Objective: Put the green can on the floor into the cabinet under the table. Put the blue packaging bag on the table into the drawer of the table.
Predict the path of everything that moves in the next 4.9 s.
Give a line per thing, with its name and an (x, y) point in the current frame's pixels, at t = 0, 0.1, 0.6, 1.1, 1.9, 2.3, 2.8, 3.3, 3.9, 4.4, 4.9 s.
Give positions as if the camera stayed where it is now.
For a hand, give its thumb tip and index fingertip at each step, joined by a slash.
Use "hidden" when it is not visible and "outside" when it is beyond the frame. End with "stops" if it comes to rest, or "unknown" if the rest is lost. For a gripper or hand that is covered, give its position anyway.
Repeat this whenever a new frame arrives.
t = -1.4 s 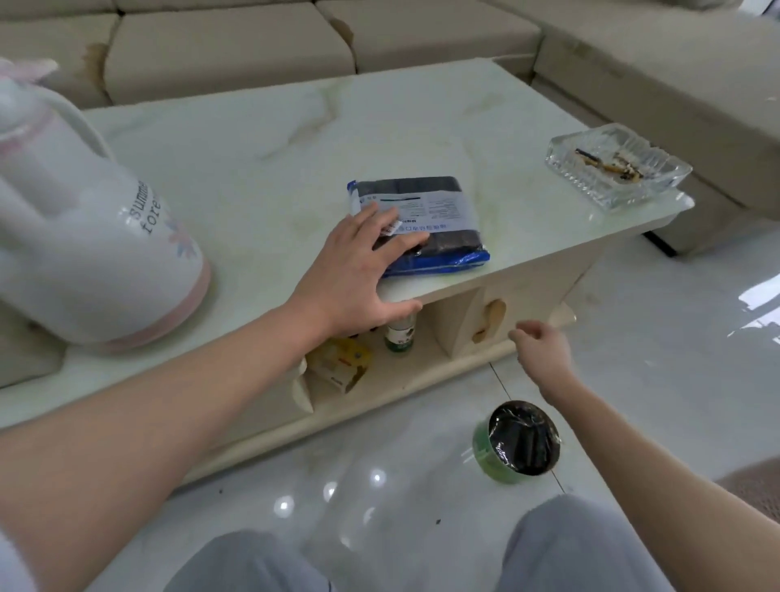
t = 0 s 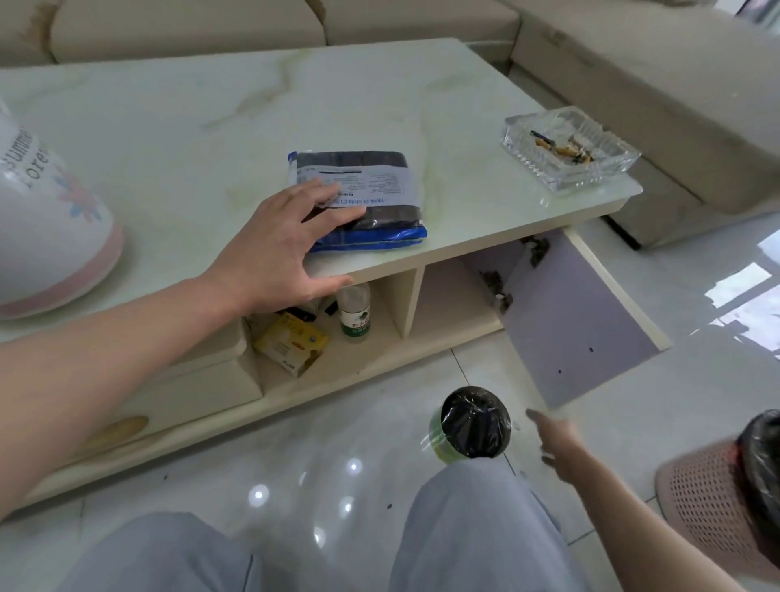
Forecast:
green can: (470, 426) (470, 426) (470, 382) (455, 301) (456, 307) (456, 307) hidden hidden hidden hidden hidden
blue packaging bag: (357, 199) (357, 199) (357, 199) (357, 199) (357, 199) (357, 199) (357, 199) (357, 199) (246, 203) (231, 216) (157, 348)
cream cabinet door: (579, 317) (579, 317) (579, 317) (579, 317) (579, 317) (548, 321) (485, 286) (481, 278) stops
cream drawer with wooden handle: (152, 409) (152, 409) (152, 409) (152, 409) (152, 409) (152, 409) (152, 409) (152, 409) (50, 454) (48, 492) (31, 566)
left hand: (350, 278)/(357, 205) (350, 277)/(356, 204) (351, 277)/(355, 206) (349, 276)/(356, 209) (351, 276)/(356, 209) (351, 276)/(356, 209) (351, 275)/(359, 208) (356, 283)/(355, 214) (125, 456)/(111, 423) (116, 506)/(106, 480) outside/(102, 568)
right hand: (528, 411)/(545, 423) (499, 443)/(515, 446) (499, 398)/(495, 388) (462, 301)/(472, 294) (552, 385)/(575, 408) (527, 379)/(548, 361) (443, 315)/(454, 311) (412, 277)/(417, 301) (239, 200)/(285, 176) (239, 216)/(271, 187) (196, 343)/(217, 346)

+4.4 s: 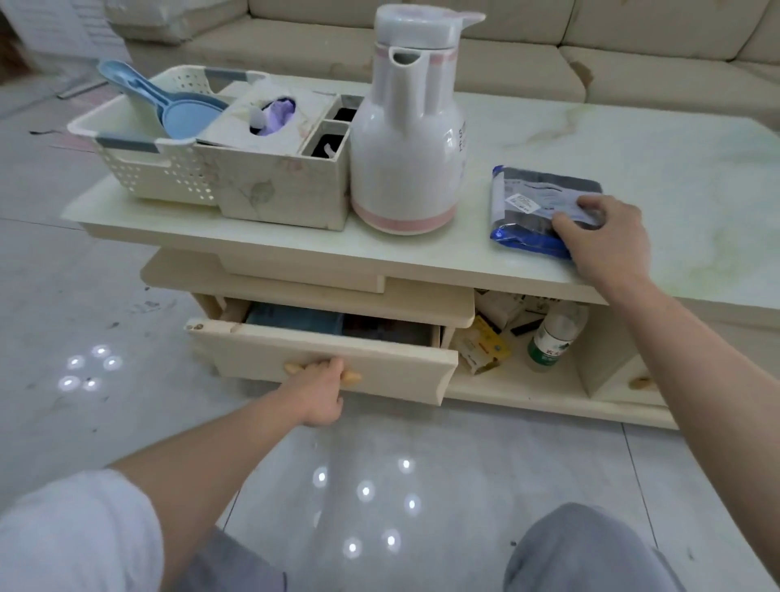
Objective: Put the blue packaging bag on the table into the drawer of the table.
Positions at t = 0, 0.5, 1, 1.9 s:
blue packaging bag: (545, 212) (518, 279) (378, 369) (364, 368)
cream drawer with wooden handle: (323, 360) (309, 401) (301, 421) (298, 410)
left hand: (344, 396)/(341, 374) (324, 458)/(324, 434) (303, 466)/(315, 450) (311, 449)/(321, 433)
right hand: (558, 213)/(578, 200) (540, 287)/(550, 297) (402, 362)/(404, 369) (399, 429)/(410, 365)

